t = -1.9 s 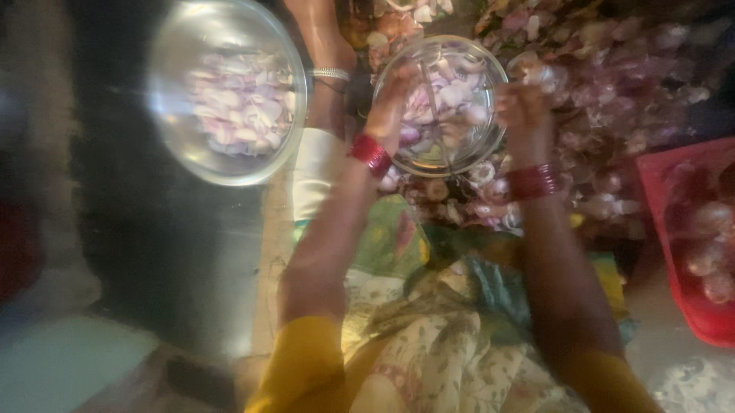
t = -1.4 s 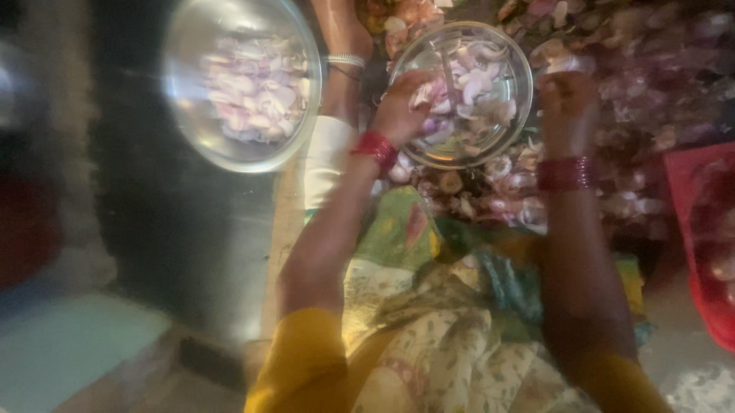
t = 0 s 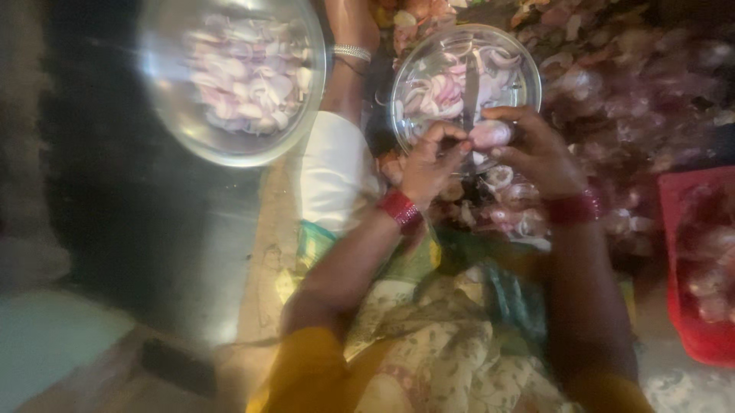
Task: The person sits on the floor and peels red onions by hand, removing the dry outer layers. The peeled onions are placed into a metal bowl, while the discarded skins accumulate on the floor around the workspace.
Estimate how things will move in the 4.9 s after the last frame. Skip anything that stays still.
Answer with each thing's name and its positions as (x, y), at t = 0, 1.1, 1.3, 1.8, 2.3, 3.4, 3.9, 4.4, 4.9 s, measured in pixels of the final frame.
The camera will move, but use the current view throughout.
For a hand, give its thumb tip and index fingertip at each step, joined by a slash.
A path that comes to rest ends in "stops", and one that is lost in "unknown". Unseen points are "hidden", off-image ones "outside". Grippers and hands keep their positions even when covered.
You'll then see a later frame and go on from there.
pale pink onion half: (489, 135) (471, 142) (481, 137) (486, 147) (486, 151) (498, 116) (529, 87) (529, 91) (550, 76)
left hand: (469, 145)/(464, 138) (455, 143)/(453, 133) (435, 128)/(433, 109) (474, 166)/(465, 143) (472, 155)/(466, 143) (488, 143)/(490, 103) (518, 102)/(516, 84) (512, 104)/(506, 100) (538, 163)/(538, 157)
right hand: (495, 154)/(489, 114) (472, 150)/(468, 128) (483, 162)/(486, 119) (485, 175)/(489, 131) (489, 165)/(490, 127) (519, 131)/(531, 97) (561, 109)/(573, 64) (552, 114)/(584, 72) (581, 89)/(601, 53)

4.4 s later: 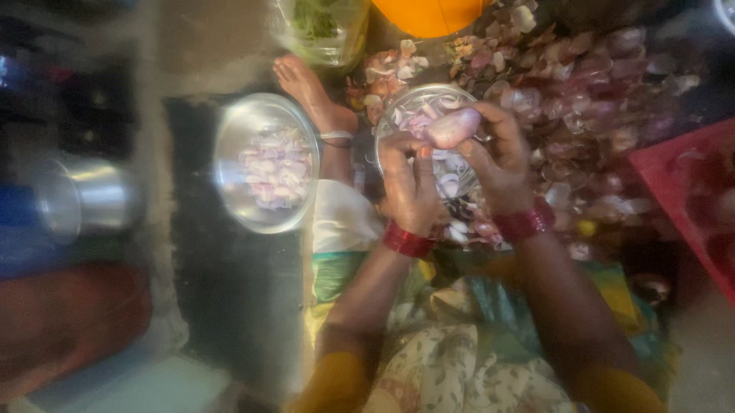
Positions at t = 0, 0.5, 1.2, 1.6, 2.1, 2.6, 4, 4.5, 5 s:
pale pink onion half: (452, 127) (469, 110) (477, 113) (474, 122) (454, 124) (461, 122) (484, 139) (475, 151) (469, 156)
left hand: (428, 146)/(420, 145) (479, 182)/(480, 176) (475, 139)/(450, 106) (474, 141)/(447, 124) (458, 137)/(426, 129) (501, 164)/(477, 140) (497, 210)/(486, 199) (495, 176)/(460, 147) (491, 182)/(450, 151)
right hand: (461, 143)/(472, 105) (480, 116)/(487, 85) (494, 131)/(500, 96) (482, 139)/(494, 108) (465, 144)/(482, 113) (469, 144)/(489, 115) (506, 126)/(481, 106) (489, 140)/(465, 123) (479, 143)/(458, 131)

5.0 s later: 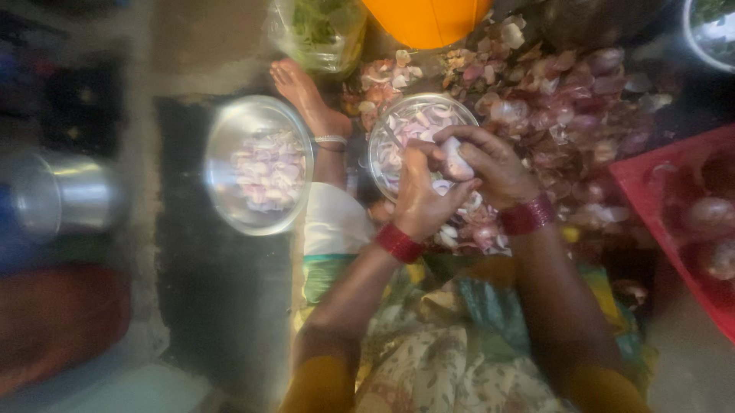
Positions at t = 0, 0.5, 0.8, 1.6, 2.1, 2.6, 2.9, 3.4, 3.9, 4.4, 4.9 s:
pale pink onion half: (456, 158) (455, 157) (453, 158) (458, 152) (455, 151) (473, 137) (453, 145) (415, 199) (436, 181) (438, 190) (433, 177)
left hand: (477, 183)/(438, 153) (476, 181)/(436, 156) (475, 181)/(438, 162) (469, 182)/(446, 150) (465, 179)/(445, 162) (442, 172)/(433, 165) (436, 194)/(417, 163) (398, 182)/(394, 170) (428, 192)/(423, 179) (434, 201)/(426, 190) (433, 189)/(422, 182)
right hand: (466, 146)/(445, 135) (464, 144)/(444, 134) (461, 144)/(444, 133) (471, 139)/(459, 124) (466, 144)/(456, 125) (489, 128)/(480, 113) (459, 152)/(462, 126) (431, 207)/(416, 183) (440, 195)/(433, 170) (436, 187)/(432, 180) (436, 181)/(426, 170)

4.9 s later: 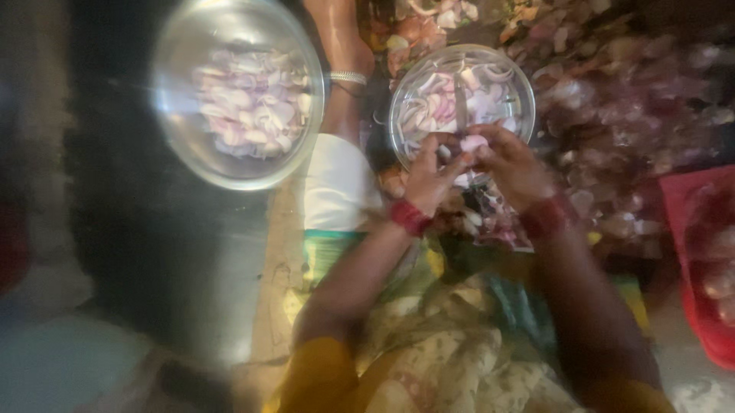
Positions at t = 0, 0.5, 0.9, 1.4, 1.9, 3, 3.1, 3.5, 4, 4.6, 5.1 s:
pale pink onion half: (472, 146) (470, 144) (475, 146) (474, 164) (480, 153) (461, 152) (460, 150) (464, 159) (467, 155) (469, 157) (467, 178)
left hand: (467, 158)/(456, 148) (467, 158)/(455, 145) (479, 163)/(465, 138) (472, 165)/(466, 152) (481, 165)/(468, 150) (463, 160)/(452, 145) (468, 158)/(455, 141) (461, 155)/(453, 141) (477, 164)/(463, 146) (476, 169)/(461, 145) (465, 183)/(453, 160)
right hand: (477, 152)/(467, 137) (478, 151)/(468, 135) (489, 151)/(479, 130) (482, 159)/(475, 153) (494, 160)/(491, 142) (480, 156)/(470, 141) (475, 155)/(468, 139) (470, 149)/(467, 144) (481, 151)/(477, 143) (491, 160)/(482, 151) (479, 173)/(476, 168)

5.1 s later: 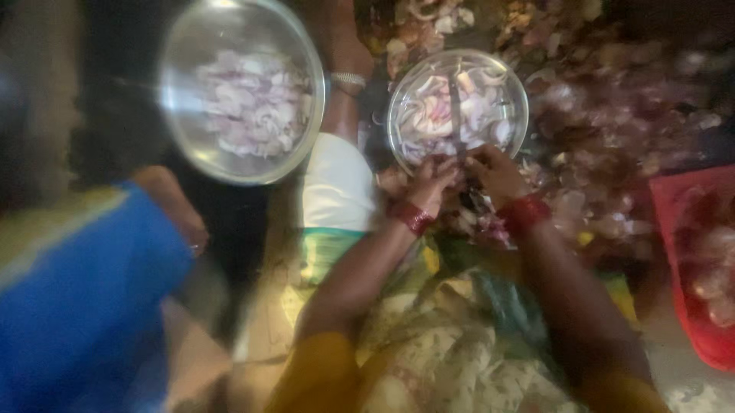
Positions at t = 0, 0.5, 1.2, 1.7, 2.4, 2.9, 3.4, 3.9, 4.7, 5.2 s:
whole unpeeled red onion: hidden hidden hidden hidden hidden hidden hidden (664, 212) (459, 178) (461, 157)
left hand: (458, 168)/(446, 148) (432, 155)/(428, 130) (388, 137)/(413, 127) (430, 159)/(423, 146) (653, 261)/(650, 219) (639, 254)/(652, 221) (605, 273)/(633, 241) (557, 247)/(563, 206) (462, 197)/(447, 156) (467, 180)/(454, 135)
right hand: (471, 157)/(468, 154) (493, 148)/(484, 131) (491, 175)/(473, 160) (471, 145)/(466, 138) outside outside outside (637, 235)/(706, 200) (473, 198)/(471, 162) (483, 160)/(484, 152)

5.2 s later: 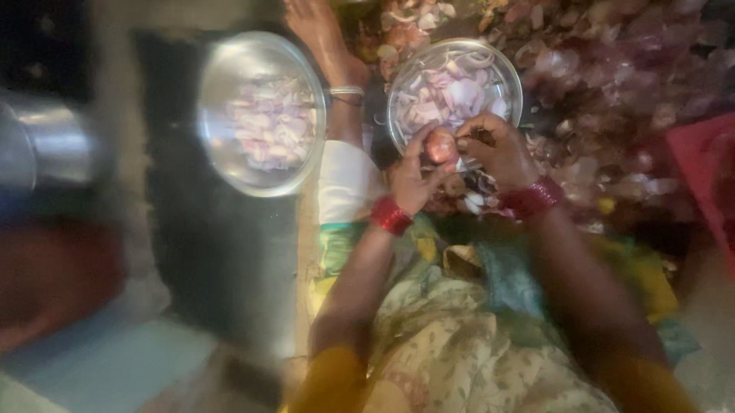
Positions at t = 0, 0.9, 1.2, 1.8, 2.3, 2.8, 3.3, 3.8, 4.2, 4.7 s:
whole unpeeled red onion: (441, 146) (450, 141) (447, 151) (449, 151) (434, 149) (456, 172) (442, 163) (442, 155) (439, 145) (443, 164)
left hand: (452, 167)/(431, 126) (465, 156)/(433, 121) (450, 149)/(443, 131) (437, 138)/(447, 138) (414, 150)/(424, 139) (459, 193)/(441, 139) (438, 166)/(430, 142) (451, 169)/(431, 134) (454, 159)/(429, 129) (447, 170)/(428, 150)
right hand: (463, 145)/(463, 137) (472, 142)/(469, 130) (469, 143)/(469, 137) (467, 139)/(468, 136) (503, 118)/(508, 113) (497, 132)/(485, 121) (462, 157)/(459, 146) (464, 154)/(464, 139) (464, 140)/(462, 132) (461, 153)/(465, 148)

